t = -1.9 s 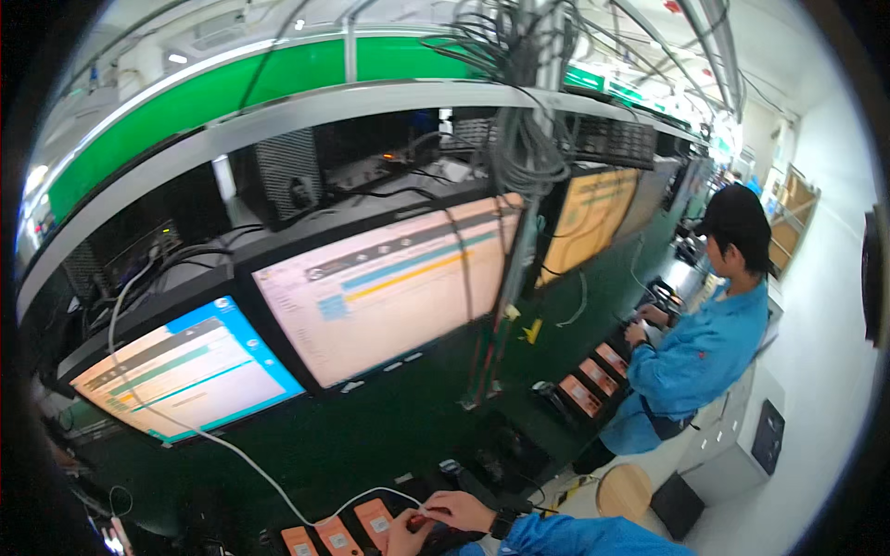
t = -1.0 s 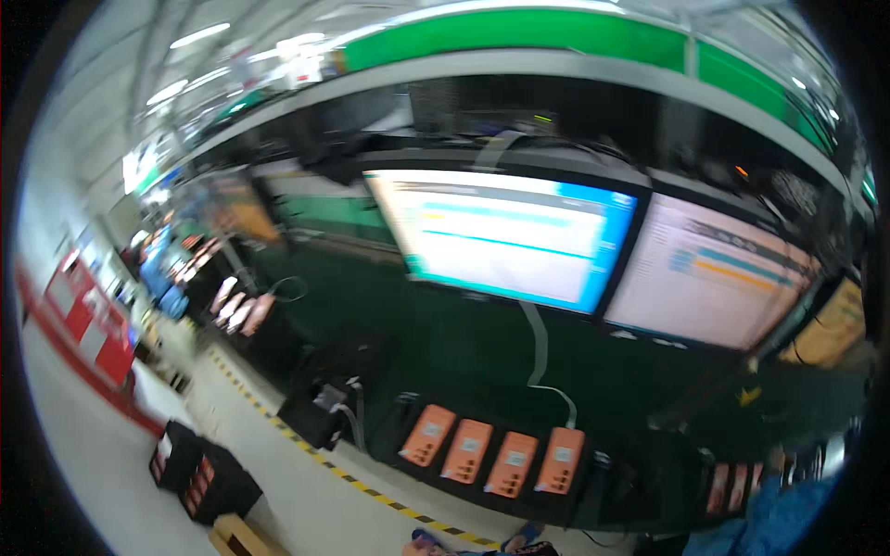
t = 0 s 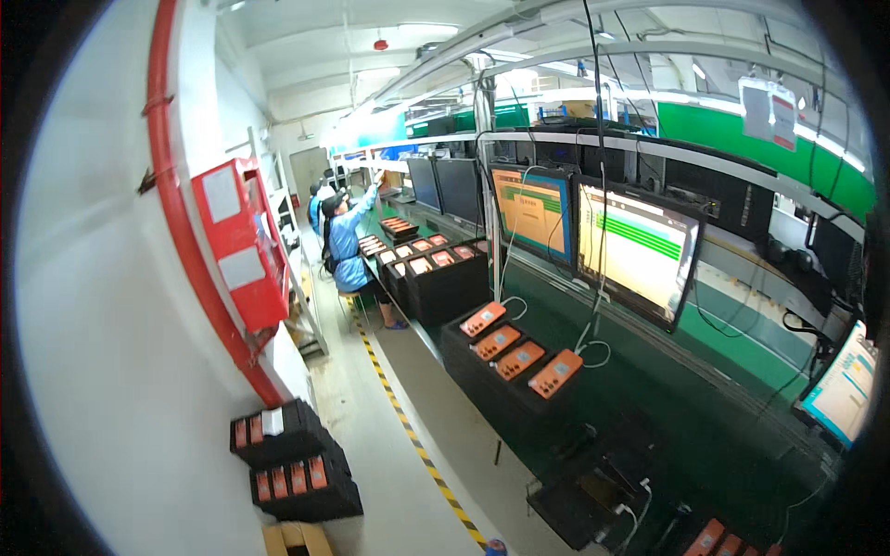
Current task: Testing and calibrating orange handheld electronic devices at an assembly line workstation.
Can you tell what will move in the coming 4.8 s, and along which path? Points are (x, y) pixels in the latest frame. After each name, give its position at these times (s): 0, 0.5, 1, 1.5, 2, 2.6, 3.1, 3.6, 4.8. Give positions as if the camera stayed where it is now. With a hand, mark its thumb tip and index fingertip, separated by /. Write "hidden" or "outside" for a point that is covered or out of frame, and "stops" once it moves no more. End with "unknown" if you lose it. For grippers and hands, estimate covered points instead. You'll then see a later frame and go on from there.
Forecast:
white USB cable: (506, 257) (506, 257) (506, 257) (561, 244) (533, 234) (554, 249) (529, 241) (540, 251) (524, 228)
black barcode scanner: hidden hidden (471, 329) (471, 329) (471, 329) (459, 313) (479, 337) (451, 313) (467, 320)
left hand: outside (407, 492)/(410, 493) (464, 351)/(467, 343) (469, 347)/(478, 330) (462, 330)/(466, 322) (453, 330)/(456, 330) (468, 353)/(472, 353) (445, 332)/(447, 329) (476, 324)/(485, 329)
right hand: outside (457, 425)/(457, 423) (474, 338)/(484, 337) (509, 314)/(508, 328) (495, 320)/(499, 319) (522, 346)/(522, 355) (511, 339)/(511, 347) (513, 341)/(512, 350) (511, 318)/(510, 325)

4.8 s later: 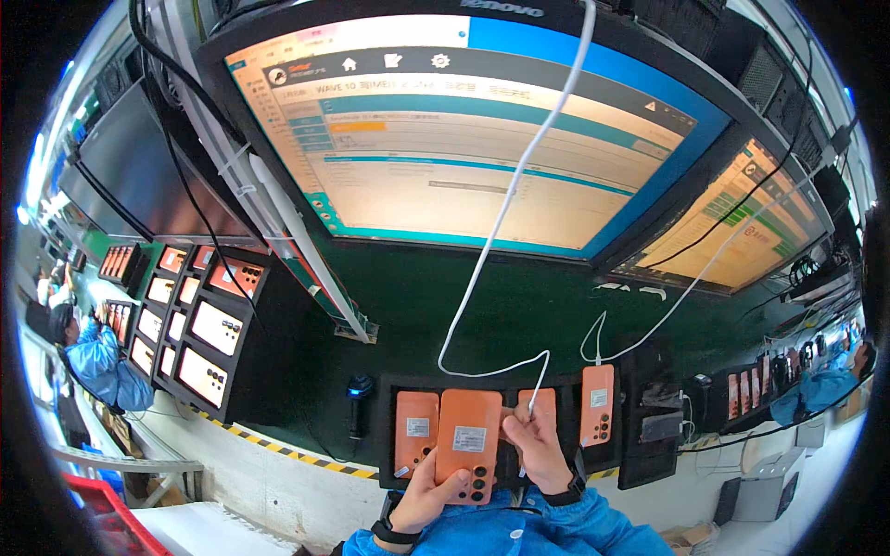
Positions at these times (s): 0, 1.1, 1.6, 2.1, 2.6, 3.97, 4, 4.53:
orange phone: (467, 445) (471, 463) (474, 464) (470, 462) (487, 457) (476, 412) stops
orange phone: (597, 404) (597, 404) (597, 404) (597, 404) (597, 404) (584, 426) (585, 425) (589, 421)
white USB cable: (487, 247) (441, 244) (470, 248) (494, 205) (478, 219) (409, 235) stops
left hand: (469, 473)/(465, 448) (469, 488)/(466, 465) (469, 490)/(465, 467) (466, 489)/(464, 464) (478, 475)/(477, 451) (580, 438)/(578, 424) (580, 440)/(578, 423) (520, 452)/(508, 424)
right hand: (512, 417)/(518, 426) (484, 404)/(478, 404) (487, 407)/(482, 408) (481, 410)/(476, 408) (517, 413)/(508, 413) (640, 388)/(627, 391) (633, 393)/(624, 397) (604, 416)/(612, 411)

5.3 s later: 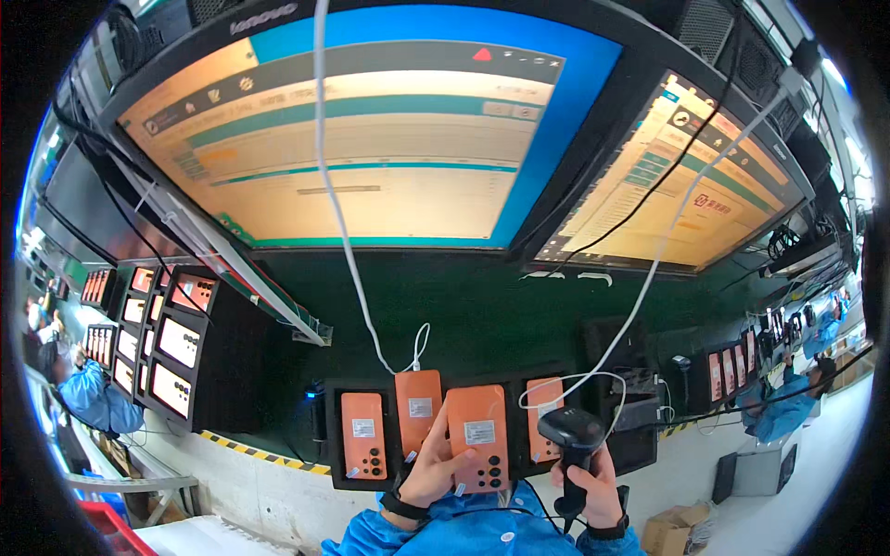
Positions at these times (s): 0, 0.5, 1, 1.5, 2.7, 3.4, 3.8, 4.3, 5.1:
orange phone: (478, 438) (473, 441) (478, 449) (491, 448) (492, 407) hidden hidden hidden hidden
white USB cable: (654, 267) (654, 267) (654, 267) (665, 271) (532, 317) (532, 317) (532, 317) hidden hidden
black barcode scanner: (573, 448) (530, 480) (608, 409) hidden (581, 412) hidden hidden hidden hidden
left hand: (477, 455)/(451, 400) (478, 463)/(451, 403) (482, 461)/(462, 410) (488, 454)/(472, 428) (486, 407)/(482, 391) (694, 527)/(697, 518) (720, 474)/(720, 467) (705, 395)/(702, 377) (706, 382)/(704, 367)
right hand: (569, 469)/(578, 433) (529, 503)/(531, 463) (598, 422)/(609, 412) (606, 384)/(604, 394) (574, 495)/(570, 488) (610, 545)/(604, 541) (623, 521)/(619, 518) (748, 402)/(746, 399) (740, 358)/(743, 349)

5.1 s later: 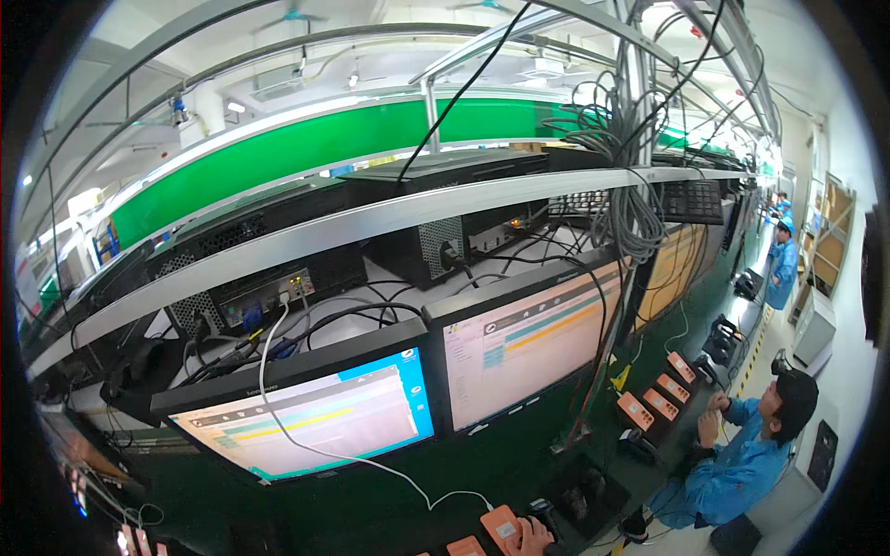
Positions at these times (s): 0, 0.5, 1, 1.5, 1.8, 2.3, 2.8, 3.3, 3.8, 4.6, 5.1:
right hand: (510, 539)/(520, 522) (581, 532)/(600, 515) (587, 493)/(590, 477) stops

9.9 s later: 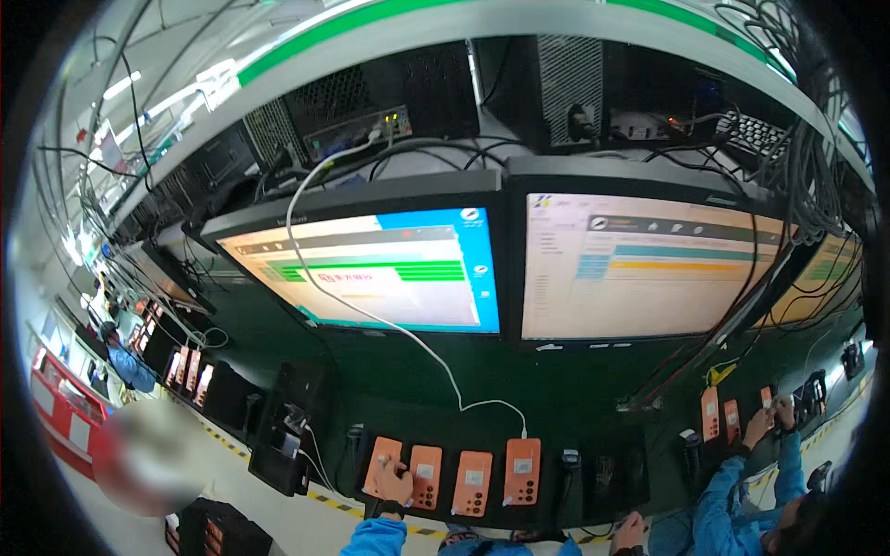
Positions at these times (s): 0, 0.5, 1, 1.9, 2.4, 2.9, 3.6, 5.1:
orange phone: (521, 471) (511, 475) (499, 477) (506, 368) (476, 360) stops
black foam tray of phones: (449, 481) (449, 481) (444, 474) (456, 371) (419, 358) stops
white USB cable: (389, 325) (436, 307) (435, 340) (435, 340) (421, 307) (702, 324) (548, 304) (515, 299)
left hand: (408, 474)/(404, 469) (416, 477)/(405, 464) (389, 480)/(381, 466) (387, 397)/(386, 387) (358, 454)/(346, 445) (359, 483)/(359, 481) (367, 483)/(363, 476) (395, 472)/(396, 466)
right hand: (630, 515)/(630, 516) (525, 429)/(532, 432) (523, 483)/(534, 476) (539, 399)/(550, 390) (379, 440)/(380, 405) outside (409, 482)/(413, 477) (394, 462)/(396, 461)

